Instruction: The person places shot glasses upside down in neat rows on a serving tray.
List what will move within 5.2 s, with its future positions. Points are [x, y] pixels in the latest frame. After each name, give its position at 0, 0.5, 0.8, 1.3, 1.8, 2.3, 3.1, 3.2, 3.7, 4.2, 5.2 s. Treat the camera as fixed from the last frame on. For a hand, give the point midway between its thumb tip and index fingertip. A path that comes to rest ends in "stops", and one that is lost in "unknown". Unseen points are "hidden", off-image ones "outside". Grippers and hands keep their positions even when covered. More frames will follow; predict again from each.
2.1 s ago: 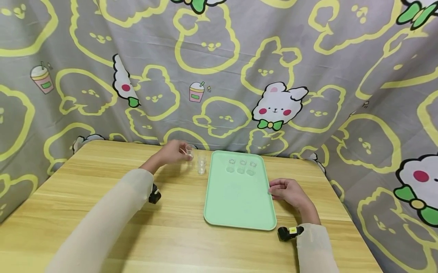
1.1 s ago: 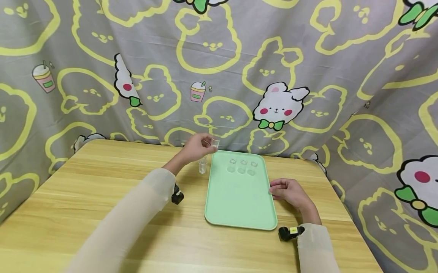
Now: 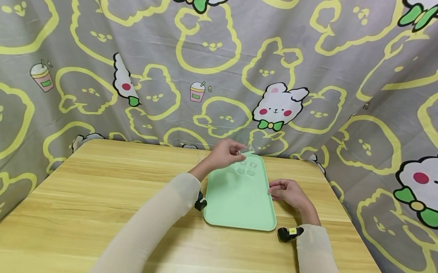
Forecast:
clear shot glass: [242, 152] [246, 155] [249, 159] [253, 166] [252, 172] [254, 175] stops
left hand: [247, 154] [251, 158] [255, 160] [259, 167] [256, 173] [258, 175] [258, 174] [258, 174] [259, 174] [249, 167] [203, 152]

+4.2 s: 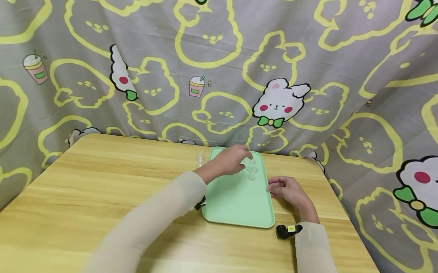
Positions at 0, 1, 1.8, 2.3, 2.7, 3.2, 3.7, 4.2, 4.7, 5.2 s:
clear shot glass: [201, 156] [201, 156] [201, 156] [201, 156] [200, 155] [201, 155] [200, 155] [199, 149] [202, 144] [215, 145]
left hand: [249, 164] [202, 149] [198, 151] [198, 155] [198, 157] [199, 159] [199, 158] [201, 153] [204, 146] [217, 147]

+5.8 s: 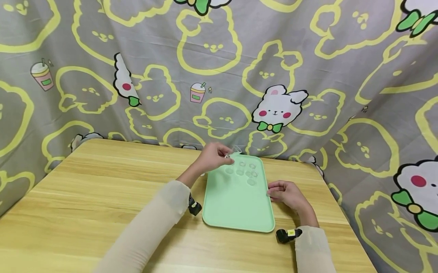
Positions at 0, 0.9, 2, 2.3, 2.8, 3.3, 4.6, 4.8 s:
clear shot glass: [233, 152] [241, 160] [240, 164] [241, 166] [242, 170] [242, 174] stops
left hand: [234, 158] [241, 163] [246, 163] [246, 166] [247, 170] [247, 174] [244, 166] [238, 160]

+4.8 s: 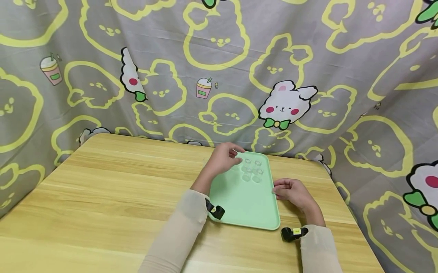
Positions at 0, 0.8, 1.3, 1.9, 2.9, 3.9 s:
left hand: [244, 157] [225, 149] [211, 149] [206, 162] [210, 168] [210, 164]

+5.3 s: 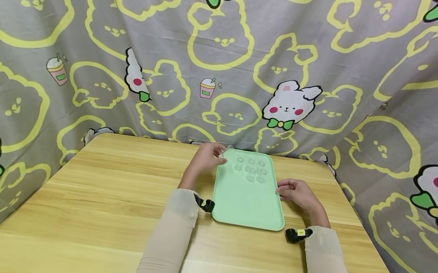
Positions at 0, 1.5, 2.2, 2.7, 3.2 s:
clear shot glass: [227, 152] [234, 161] [240, 171] stops
left hand: [227, 156] [239, 161] [244, 169] stops

